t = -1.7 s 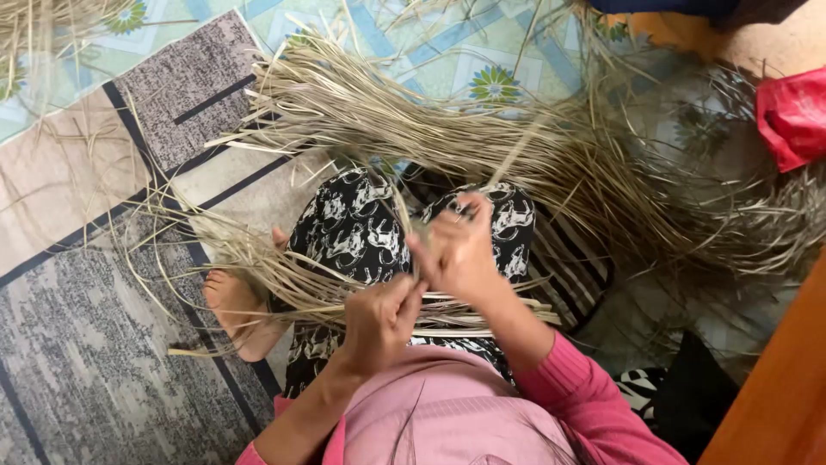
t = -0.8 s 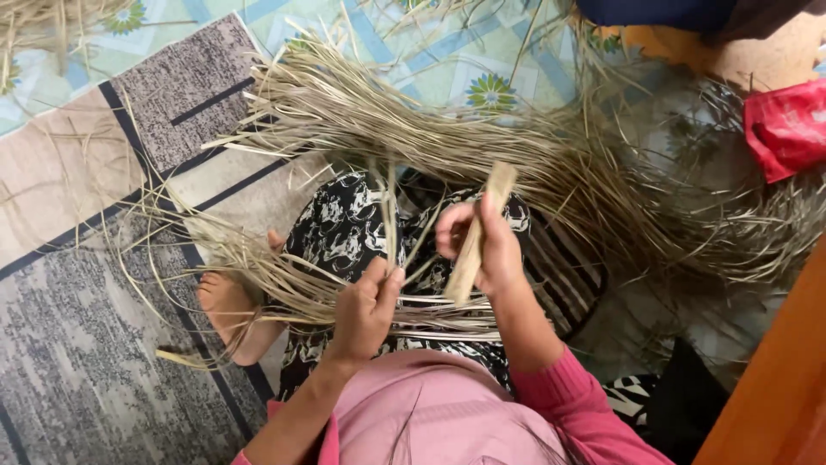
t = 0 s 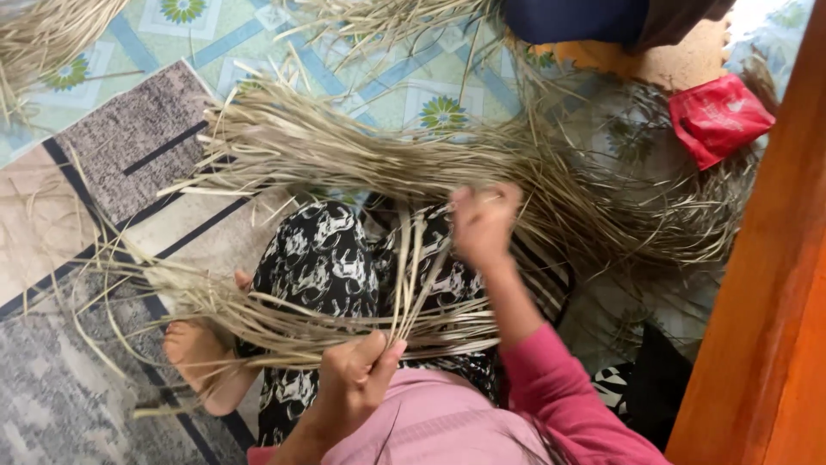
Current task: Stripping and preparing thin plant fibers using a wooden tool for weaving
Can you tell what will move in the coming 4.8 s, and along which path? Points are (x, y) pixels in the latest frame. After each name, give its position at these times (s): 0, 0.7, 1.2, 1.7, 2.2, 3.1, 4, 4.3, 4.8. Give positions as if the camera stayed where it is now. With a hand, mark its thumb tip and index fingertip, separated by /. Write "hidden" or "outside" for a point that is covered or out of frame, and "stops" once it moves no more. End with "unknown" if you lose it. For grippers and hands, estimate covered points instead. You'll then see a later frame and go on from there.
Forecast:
flat wooden scraping tool: (483, 201) (463, 249) (426, 265) (381, 282) (378, 298) (385, 293) (599, 216) (396, 313) (511, 183)
small bunch of pale fiber strips: (408, 291) (397, 285) (382, 283) (375, 303) (369, 296) (379, 290) (384, 305) (387, 319) (420, 315)
left hand: (398, 346)/(387, 374) (390, 311)/(387, 331) (390, 313)/(387, 323) (393, 328)/(389, 312) (392, 329)/(391, 319) (390, 323)/(396, 325) (361, 337)/(375, 352) (404, 332)/(397, 356) (390, 362)/(398, 382)
right hand: (470, 197)/(463, 208) (441, 240)/(420, 263) (401, 255)/(400, 277) (368, 301)/(394, 303) (364, 305)/(391, 302) (370, 296)/(398, 307) (602, 187)/(576, 208) (391, 330)/(396, 329) (502, 196)/(513, 196)

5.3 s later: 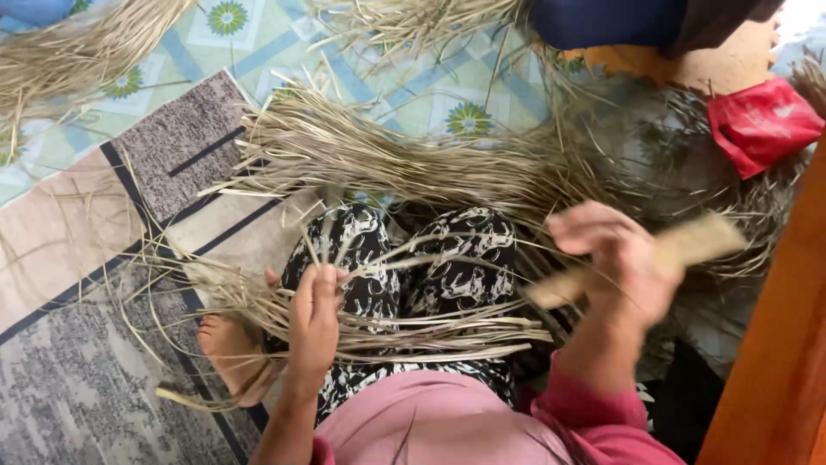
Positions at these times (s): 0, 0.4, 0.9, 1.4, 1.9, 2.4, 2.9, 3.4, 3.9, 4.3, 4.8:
flat wooden scraping tool: (632, 262) (635, 320) (440, 327) (438, 324) (443, 328) (452, 323) (449, 322) (449, 303) (527, 216) (595, 213) (545, 258)
small bunch of pale fiber strips: (348, 267) (311, 251) (396, 298) (397, 301) (395, 302) (392, 303) (393, 298) (408, 292) (439, 313) (453, 329) (415, 293)
left hand: (328, 274)/(349, 280) (297, 272)/(308, 268) (410, 314)/(412, 296) (417, 313)/(417, 314) (410, 308)/(410, 310) (415, 310)/(410, 313) (404, 301)/(409, 302) (414, 305)/(418, 308) (434, 329)/(440, 338) (422, 358)/(424, 366) (414, 319)/(422, 339)
right hand: (636, 242)/(579, 240) (600, 314)/(548, 281) (417, 318)/(406, 300) (420, 329)/(408, 303) (422, 329)/(405, 300) (430, 319)/(421, 301) (426, 319)/(418, 300) (422, 288)/(425, 296) (505, 206)/(537, 203) (598, 192)/(571, 220) (458, 296)/(414, 275)

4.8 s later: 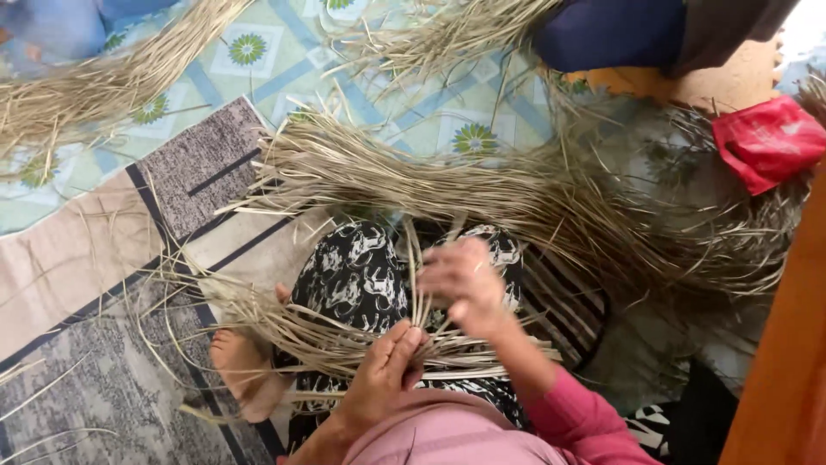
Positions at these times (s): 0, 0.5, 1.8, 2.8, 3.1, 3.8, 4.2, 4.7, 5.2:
flat wooden scraping tool: (548, 276) (465, 348) (414, 335) (596, 240) (405, 331) (417, 327) (477, 265) (600, 225) (430, 322)
small bunch of pale fiber strips: (419, 310) (431, 337) (397, 340) (314, 290) (372, 337) (404, 338) (437, 329) (478, 341) (417, 345)
left hand: (419, 335)/(427, 355) (425, 341)/(425, 372) (416, 355)/(411, 350) (312, 312)/(309, 316) (401, 350)/(400, 351) (411, 348)/(405, 351) (425, 351)/(421, 361) (418, 389)/(414, 406) (424, 347)/(420, 348)
right hand: (460, 311)/(418, 292) (435, 349)/(423, 332) (402, 337)/(402, 341) (599, 215)/(573, 222) (389, 339)/(369, 328) (394, 325)/(400, 329) (453, 260)/(460, 292) (600, 208)/(592, 220) (409, 321)/(407, 321)

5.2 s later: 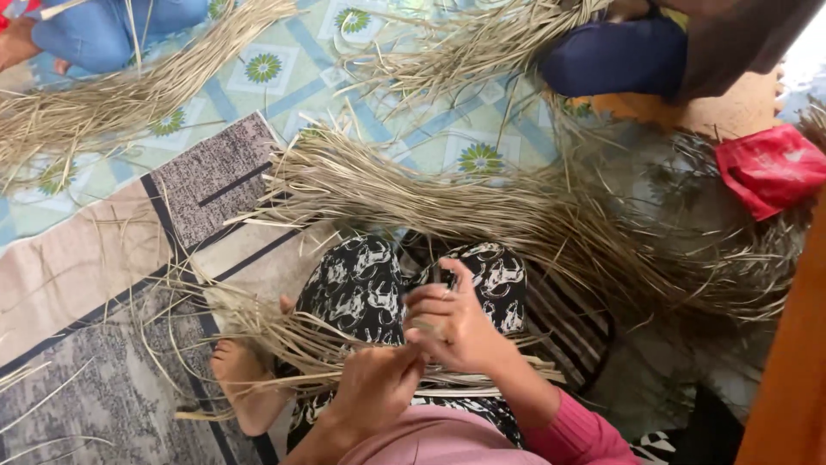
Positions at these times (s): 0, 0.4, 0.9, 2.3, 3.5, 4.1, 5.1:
flat wooden scraping tool: (429, 331) (517, 241) (639, 266) (567, 284) (412, 302) (462, 270) (632, 251)
small bunch of pale fiber strips: (416, 354) (448, 339) (368, 301) (404, 288) (404, 332) (434, 337) (394, 301)
left hand: (423, 357)/(419, 358) (425, 374)/(417, 397) (359, 330)/(367, 333) (380, 307)/(379, 282) (403, 336)/(415, 334) (434, 356)/(422, 384) (370, 351)/(374, 368)
right hand: (408, 328)/(406, 330) (495, 241)/(508, 249) (645, 238)/(604, 244) (557, 256)/(520, 273) (396, 303)/(407, 328) (446, 254)/(443, 281) (641, 225)/(605, 245)

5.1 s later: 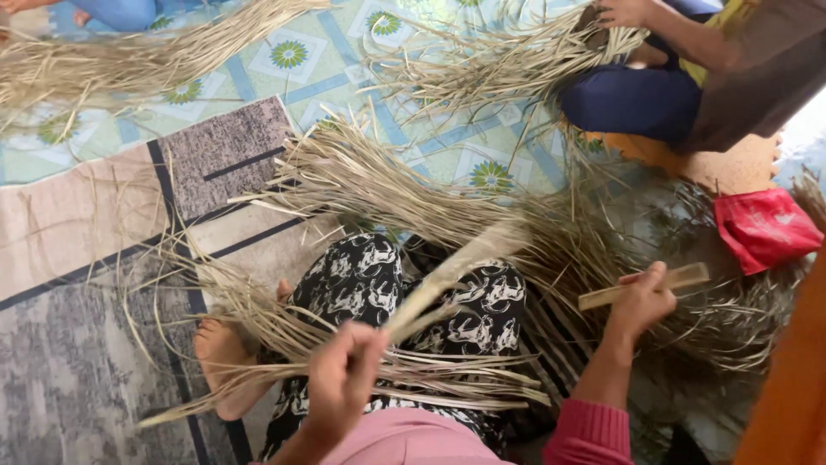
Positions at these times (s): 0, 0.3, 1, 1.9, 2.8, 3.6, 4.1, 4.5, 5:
flat wooden scraping tool: (643, 287) (545, 356) (612, 285) (476, 309) (472, 327) (465, 317) (461, 311) (517, 282) (609, 280)
small bunch of pale fiber strips: (416, 304) (415, 285) (489, 334) (458, 339) (445, 327) (426, 314) (440, 343) (451, 349) (425, 344)
left hand: (387, 350)/(388, 368) (399, 310)/(407, 325) (438, 360)/(440, 388) (455, 352)/(449, 346) (440, 331)/(436, 331) (411, 325)/(399, 342) (432, 361)/(421, 380) (418, 405)/(413, 433) (286, 404)/(311, 420)
right hand: (655, 262)/(616, 278) (511, 340)/(478, 303) (619, 266)/(643, 263) (464, 307)/(481, 336) (465, 302)/(453, 315) (446, 304)/(440, 285) (443, 305)/(446, 335) (509, 261)/(499, 286) (613, 256)/(602, 272)

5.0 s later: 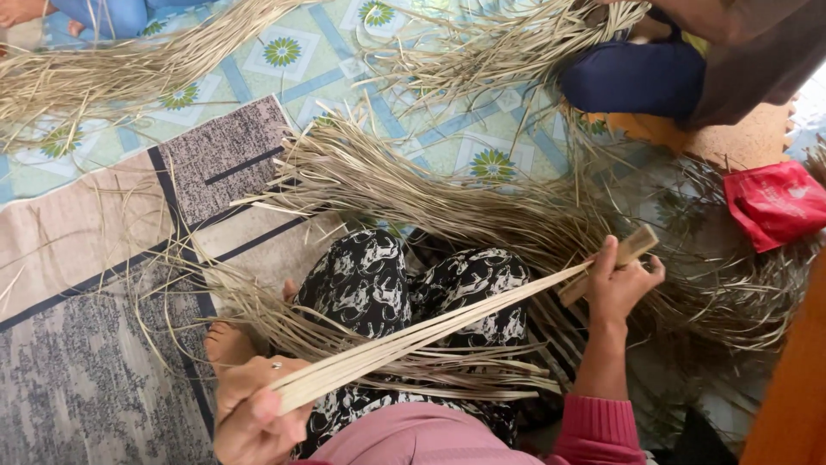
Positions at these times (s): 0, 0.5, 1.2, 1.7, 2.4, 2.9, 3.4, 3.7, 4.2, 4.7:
flat wooden scraping tool: (608, 265) (667, 277) (460, 337) (578, 260) (641, 243) (429, 194) (424, 221) (453, 239) (558, 275) (494, 241)
small bunch of pale fiber strips: (419, 336) (442, 242) (454, 324) (416, 286) (292, 257) (157, 127) (370, 203) (366, 200) (373, 203) (386, 210)
left hand: (273, 401)/(299, 415) (400, 311)/(407, 309) (438, 331)/(446, 347) (286, 323)/(288, 330) unknown
right hand: (611, 240)/(601, 256) (663, 249)/(662, 243) (450, 307)/(453, 326) (577, 236)/(589, 243) (664, 218)/(643, 235) (411, 174)/(404, 175) (405, 205)/(409, 215) (443, 213)/(446, 222) (546, 248)/(550, 261) (479, 226)/(476, 233)

